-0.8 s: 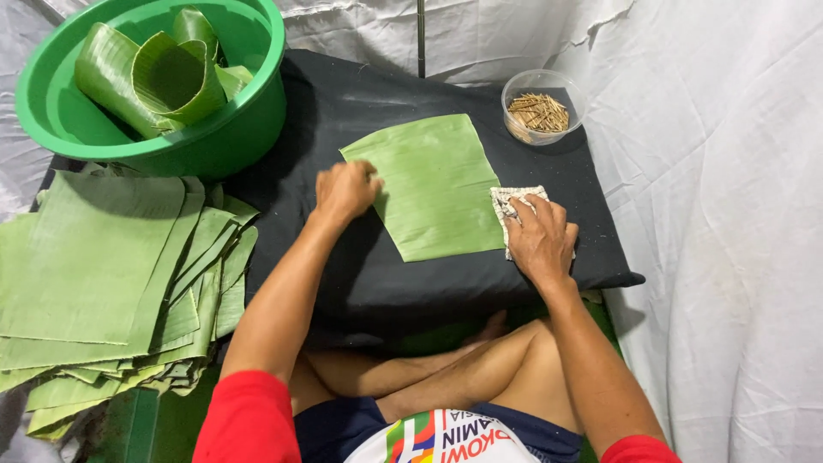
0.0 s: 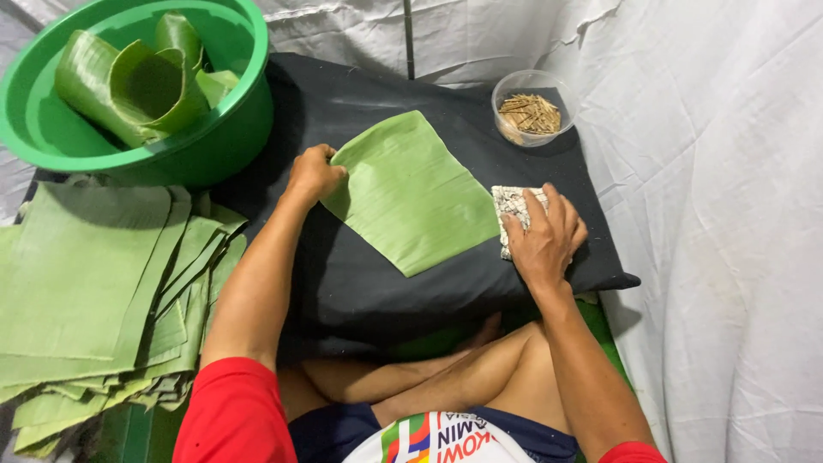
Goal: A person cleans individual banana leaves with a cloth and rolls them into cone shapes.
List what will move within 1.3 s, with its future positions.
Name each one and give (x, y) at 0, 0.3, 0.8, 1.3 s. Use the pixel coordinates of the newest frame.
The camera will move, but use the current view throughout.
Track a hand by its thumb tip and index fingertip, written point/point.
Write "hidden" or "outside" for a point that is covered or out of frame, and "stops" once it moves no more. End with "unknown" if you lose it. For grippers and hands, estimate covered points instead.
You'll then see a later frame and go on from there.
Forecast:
flat green banana leaf piece: (409, 193) (397, 199) (383, 196) (389, 200)
left hand: (343, 175)/(337, 161) (319, 188)/(314, 182) (299, 209)/(297, 197) (331, 245)/(313, 219)
right hand: (503, 214)/(523, 195) (448, 251)/(465, 224) (439, 254)/(424, 264) (458, 203)/(470, 191)

